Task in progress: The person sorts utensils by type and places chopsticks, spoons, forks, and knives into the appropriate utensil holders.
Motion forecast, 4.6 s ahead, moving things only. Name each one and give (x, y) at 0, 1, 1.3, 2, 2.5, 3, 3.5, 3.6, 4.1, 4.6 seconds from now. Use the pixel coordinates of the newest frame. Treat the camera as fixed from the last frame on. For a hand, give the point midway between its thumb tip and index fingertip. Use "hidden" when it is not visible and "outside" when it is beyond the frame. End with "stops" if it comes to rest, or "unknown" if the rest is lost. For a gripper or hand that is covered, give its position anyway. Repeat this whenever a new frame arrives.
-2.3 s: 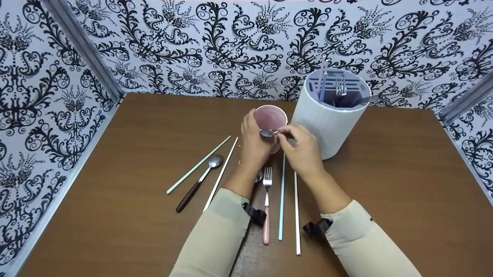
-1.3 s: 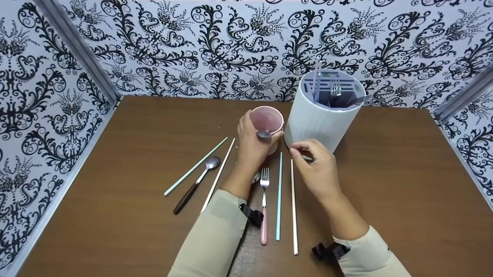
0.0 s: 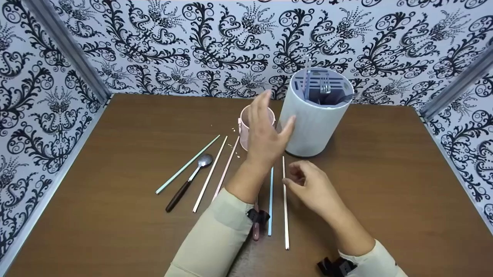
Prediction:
white chopstick: (285, 202) (292, 206) (299, 204) (306, 200) (311, 197) (321, 187) (324, 178) (325, 172) (333, 146) (363, 105)
left hand: (284, 105) (301, 115) (300, 118) stops
right hand: (288, 177) (293, 199) (297, 198) (304, 194) (307, 190) (319, 185) (324, 178) (324, 173) (330, 147) (351, 112)

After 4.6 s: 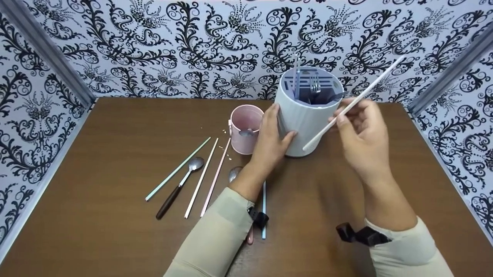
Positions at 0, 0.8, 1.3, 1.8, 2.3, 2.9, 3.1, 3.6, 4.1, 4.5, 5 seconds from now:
white chopstick: (353, 104) (361, 60) (321, 68) (311, 70) (298, 79) stops
right hand: (341, 111) (342, 69) (315, 81) (308, 88) (305, 88) (305, 90) (309, 92) (327, 117) (335, 132) (336, 135) (325, 134)

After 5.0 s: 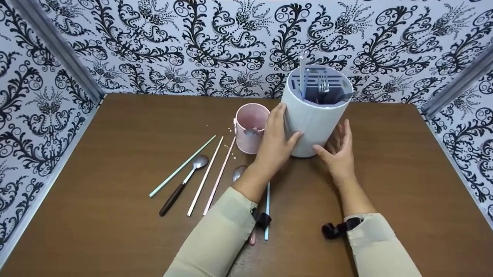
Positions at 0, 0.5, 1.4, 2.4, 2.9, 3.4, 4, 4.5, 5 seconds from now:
light blue chopstick: (268, 199) (268, 199) (268, 199) (270, 195) (271, 194) (275, 187) (289, 171) (296, 155) (303, 129)
left hand: (294, 120) (293, 119) (290, 142) (273, 185) (273, 190) (278, 183) (290, 173) (297, 159) (306, 139)

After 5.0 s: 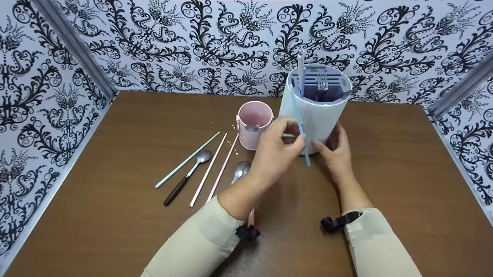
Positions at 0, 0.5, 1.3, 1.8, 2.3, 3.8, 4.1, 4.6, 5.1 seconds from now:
light blue chopstick: (300, 125) (296, 93) (286, 71) (295, 77) (295, 72) (317, 86) stops
left hand: (304, 135) (303, 102) (294, 78) (300, 84) (302, 86) (299, 103) (297, 116) (287, 138) (289, 153)

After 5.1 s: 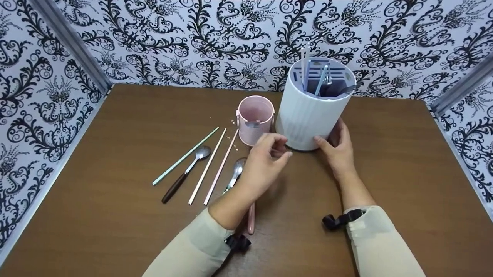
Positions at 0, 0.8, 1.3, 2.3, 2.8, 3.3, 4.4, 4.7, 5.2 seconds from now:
pink-handled fork: (252, 212) (252, 212) (254, 197) (253, 192) (254, 192) (261, 183) (286, 150) (302, 129) (317, 98)
left hand: (291, 149) (266, 165) (256, 188) (259, 188) (261, 185) (275, 176) (291, 149) (303, 131) (319, 99)

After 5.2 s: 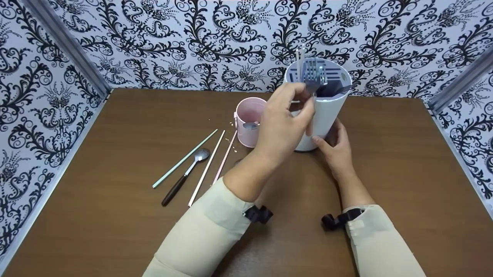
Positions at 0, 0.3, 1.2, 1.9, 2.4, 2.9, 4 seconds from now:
pink-handled fork: (310, 100) (314, 84) (329, 77) (338, 72) (339, 72) (346, 71) (346, 71)
left hand: (314, 100) (320, 86) (337, 81) (339, 80) (339, 81) (338, 81) (333, 94)

